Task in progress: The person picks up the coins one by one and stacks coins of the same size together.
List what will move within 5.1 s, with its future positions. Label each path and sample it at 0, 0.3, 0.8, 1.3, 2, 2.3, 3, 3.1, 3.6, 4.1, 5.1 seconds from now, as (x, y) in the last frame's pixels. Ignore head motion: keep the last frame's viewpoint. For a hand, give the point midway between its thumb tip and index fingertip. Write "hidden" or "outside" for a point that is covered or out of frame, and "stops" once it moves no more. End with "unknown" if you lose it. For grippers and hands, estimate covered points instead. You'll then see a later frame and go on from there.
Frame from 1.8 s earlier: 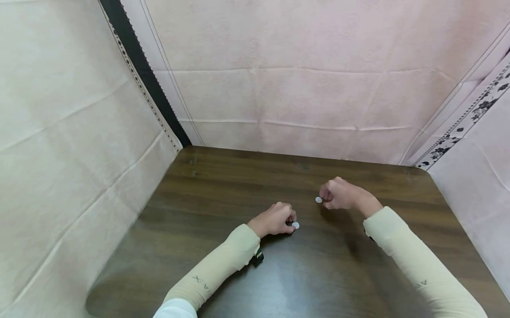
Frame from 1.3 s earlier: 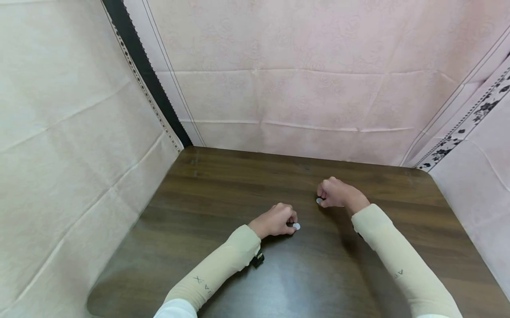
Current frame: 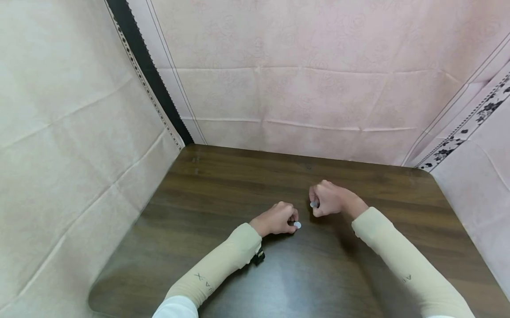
medium silver coin: (313, 205) (309, 212) (302, 224) (300, 225) (301, 223) (299, 225) (297, 226) stops
right hand: (314, 206) (309, 214) (303, 225) (300, 227) (304, 225) (302, 226) (300, 227) (300, 227) (299, 226) (298, 227) (336, 207)

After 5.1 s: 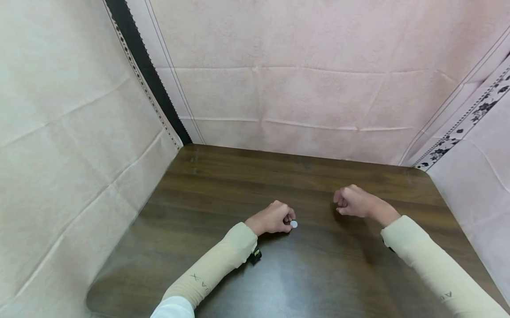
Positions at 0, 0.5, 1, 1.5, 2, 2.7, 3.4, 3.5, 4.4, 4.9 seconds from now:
small silver coin: (341, 202) (341, 202) (340, 202) (340, 202) (335, 207) (328, 214) (313, 225) stops
left hand: (291, 225) (291, 225) (292, 225) (292, 226) (291, 226) (292, 225) (291, 225) (291, 226) (304, 227) (308, 226)
right hand: (335, 206) (341, 203) (346, 202) (342, 204) (342, 206) (332, 215) (317, 226) (316, 227) stops

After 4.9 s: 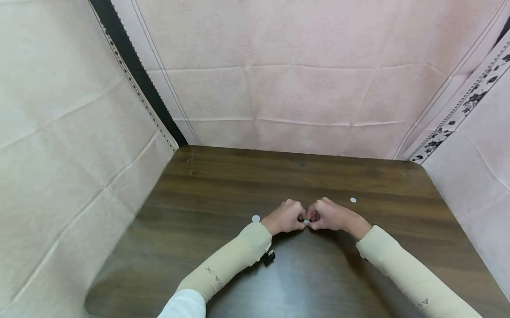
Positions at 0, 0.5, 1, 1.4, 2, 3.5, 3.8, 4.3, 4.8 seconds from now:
small silver coin: (353, 200) (353, 200) (353, 200) (353, 200) (351, 201) (343, 204) (336, 208) (325, 214) (314, 220)
right hand: (308, 225) (318, 217) (345, 199) (353, 197) (352, 203) (343, 206) (336, 210) (325, 215) (315, 221)

